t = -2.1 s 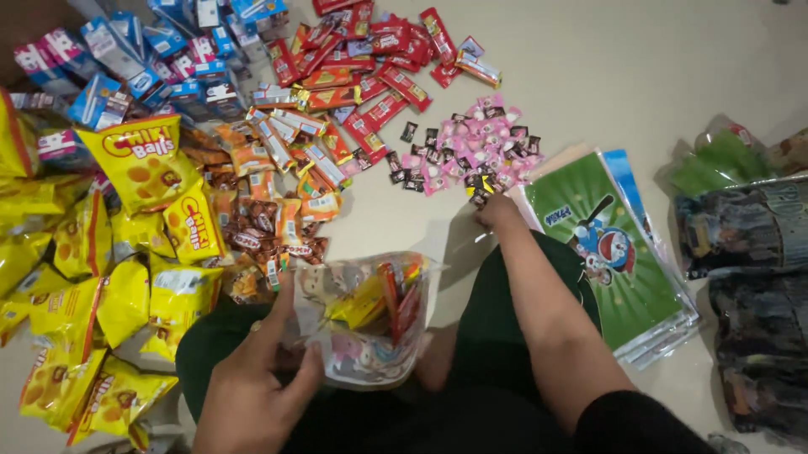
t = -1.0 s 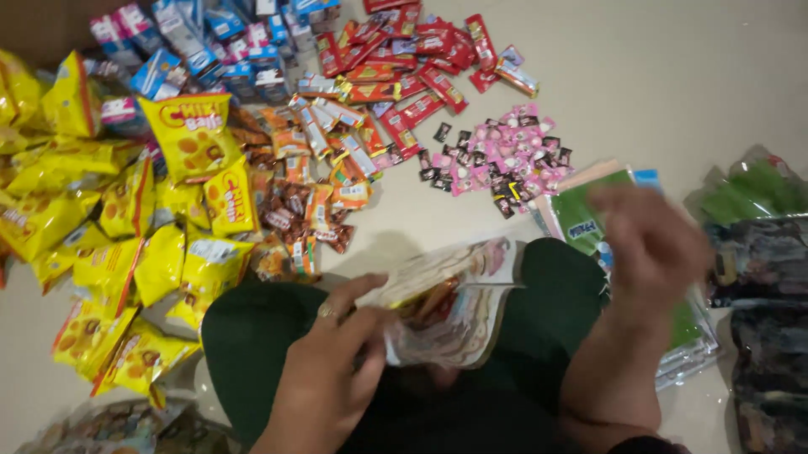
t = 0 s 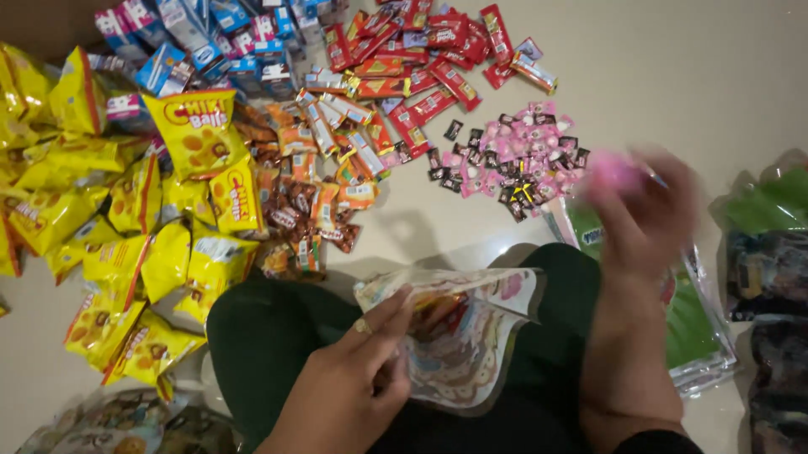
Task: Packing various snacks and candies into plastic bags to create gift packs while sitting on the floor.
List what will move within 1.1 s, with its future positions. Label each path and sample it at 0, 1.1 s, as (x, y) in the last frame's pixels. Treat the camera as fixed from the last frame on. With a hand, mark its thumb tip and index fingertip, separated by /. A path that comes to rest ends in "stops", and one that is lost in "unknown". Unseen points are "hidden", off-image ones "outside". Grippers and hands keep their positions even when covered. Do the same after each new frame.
clear cartoon-print gift bag: (454, 334) (453, 211)
left hand: (396, 369)/(413, 305) (290, 308)/(254, 267)
right hand: (591, 183)/(645, 164) (475, 243)/(464, 261)

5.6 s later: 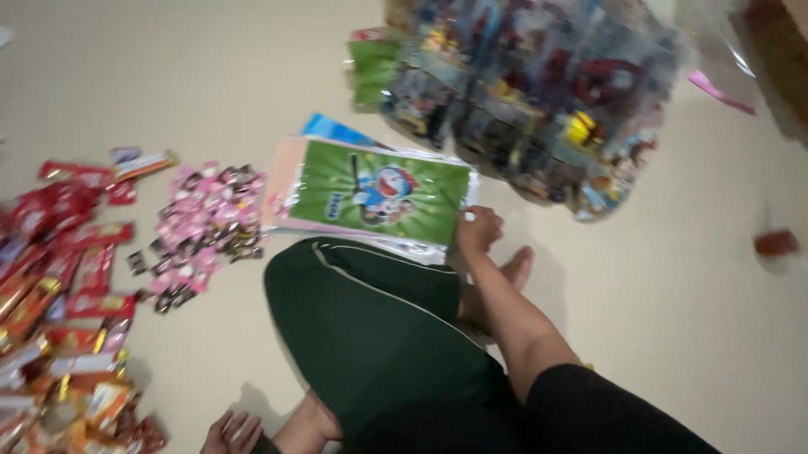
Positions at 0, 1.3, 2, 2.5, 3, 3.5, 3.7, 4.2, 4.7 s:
green Doraemon gift bag: (379, 193) (120, 443) outside outside outside outside (73, 445) (103, 426) (88, 449)
small blue and white milk carton: hidden hidden outside outside outside outside (115, 395) hidden hidden
left hand: (228, 411)/(233, 409) outside outside outside outside outside outside outside outside
right hand: (463, 214)/(463, 211) outside outside outside outside (71, 442)/outside (164, 380)/(105, 376) (165, 350)/(121, 342) (118, 392)/(75, 363)

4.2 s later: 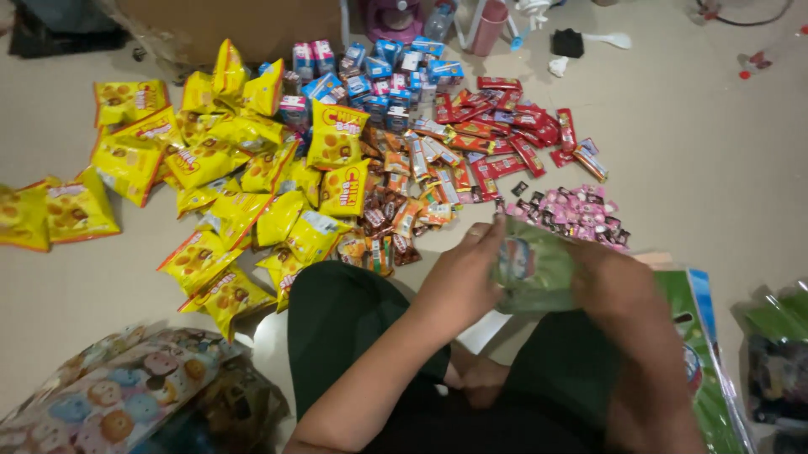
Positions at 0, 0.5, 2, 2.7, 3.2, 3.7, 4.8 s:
green Doraemon gift bag: (533, 267) (524, 267) (520, 307) (499, 277) (492, 274) (516, 284) (527, 286)
yellow Chiki Balls packet: (343, 189) (343, 189) (519, 218) (566, 279) (565, 302) (496, 282) (481, 295)
left hand: (487, 288)/(500, 217) (501, 260)/(495, 202) (497, 307)/(502, 277) (468, 273)/(478, 250) (465, 282)/(481, 250) (473, 304)/(477, 241) (478, 312)/(492, 268)
right hand: (577, 279)/(563, 245) (560, 268)/(562, 231) (559, 250)/(551, 241) (639, 313)/(640, 288) (647, 338)/(637, 303) (551, 308)/(563, 286) (553, 270)/(551, 272)

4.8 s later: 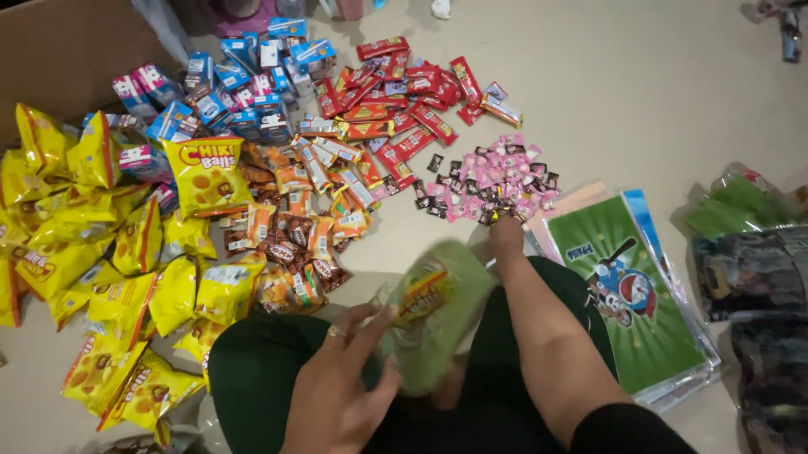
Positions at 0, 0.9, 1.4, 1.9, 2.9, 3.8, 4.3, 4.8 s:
green Doraemon gift bag: (436, 315) (440, 349) (427, 314) (419, 281) (368, 241) (421, 263) (397, 242) (396, 231)
yellow Chiki Balls packet: (424, 293) (417, 309) (410, 291) (412, 280) (389, 238) (385, 245) (373, 230) (375, 231)
orange and silver wafer bar: (501, 111) (501, 111) (501, 111) (501, 111) (502, 115) (442, 264) hidden hidden
red wafer bar: (432, 124) (432, 124) (432, 124) (432, 124) (432, 124) (432, 124) (432, 124) (452, 121)
small pink candy: hidden hidden (485, 167) (438, 260) hidden hidden hidden hidden
left hand: (390, 363)/(392, 309) (390, 365)/(396, 298) (380, 351)/(389, 276) (373, 291)/(378, 226) (317, 265)/(324, 231) (364, 306)/(372, 233) (351, 283)/(352, 209) (368, 287)/(355, 217)
right hand: (498, 230)/(497, 232) (519, 175)/(513, 167) (480, 179)/(481, 185) (457, 258)/(455, 253) (506, 132)/(515, 118) (475, 266)/(463, 235) (451, 123)/(451, 108) (454, 135)/(455, 130)

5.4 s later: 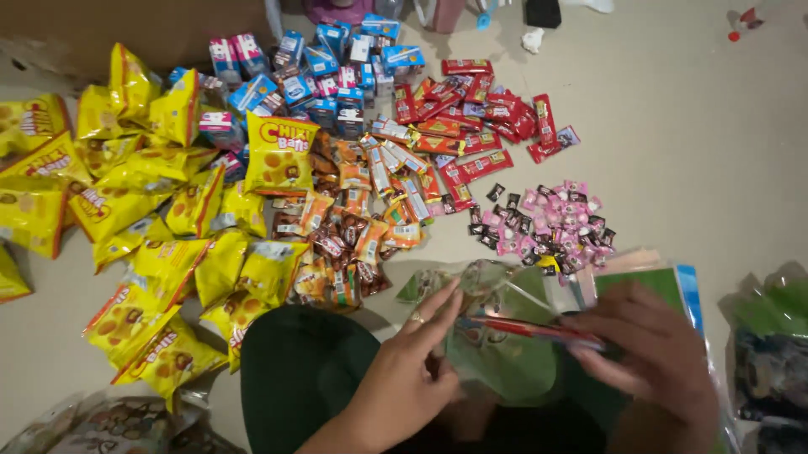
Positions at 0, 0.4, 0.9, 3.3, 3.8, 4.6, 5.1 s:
green Doraemon gift bag: (492, 330) (447, 348) (416, 304) outside outside stops
green Doraemon gift bag: (644, 303) (644, 303) (644, 303) (644, 303) (644, 303) (677, 385) (715, 385)
left hand: (446, 366)/(465, 289) (430, 377)/(431, 290) (390, 354)/(390, 284) unknown
right hand: (568, 345)/(566, 317) (547, 223)/(544, 202) (407, 252)/(400, 222) (783, 299)/outside (679, 404)/(707, 416) outside (768, 400)/(750, 425)

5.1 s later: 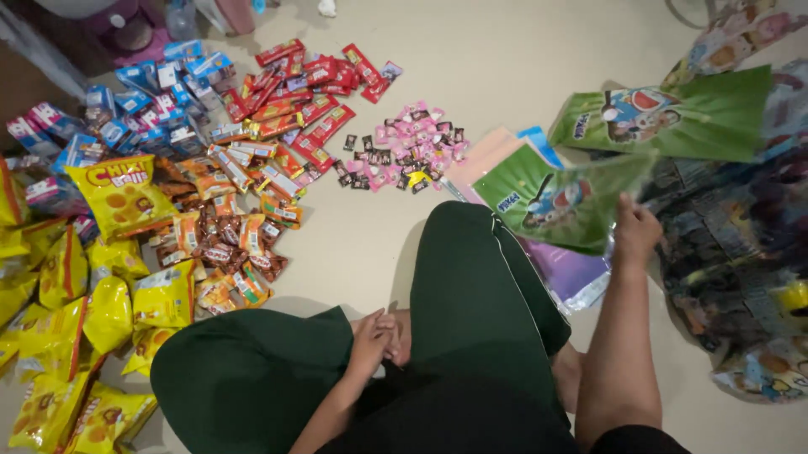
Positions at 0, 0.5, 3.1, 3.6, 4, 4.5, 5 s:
green Doraemon gift bag: (568, 202) (515, 161) hidden hidden hidden (313, 295) (345, 286)
left hand: (389, 332)/(383, 309) (409, 262)/(395, 226) unknown
right hand: (623, 198)/(621, 223) (538, 157)/(534, 164) (592, 261)/(612, 265) (578, 267)/(577, 249) (580, 232)/(609, 218) (338, 302)/(346, 284) (396, 298)/(364, 280)

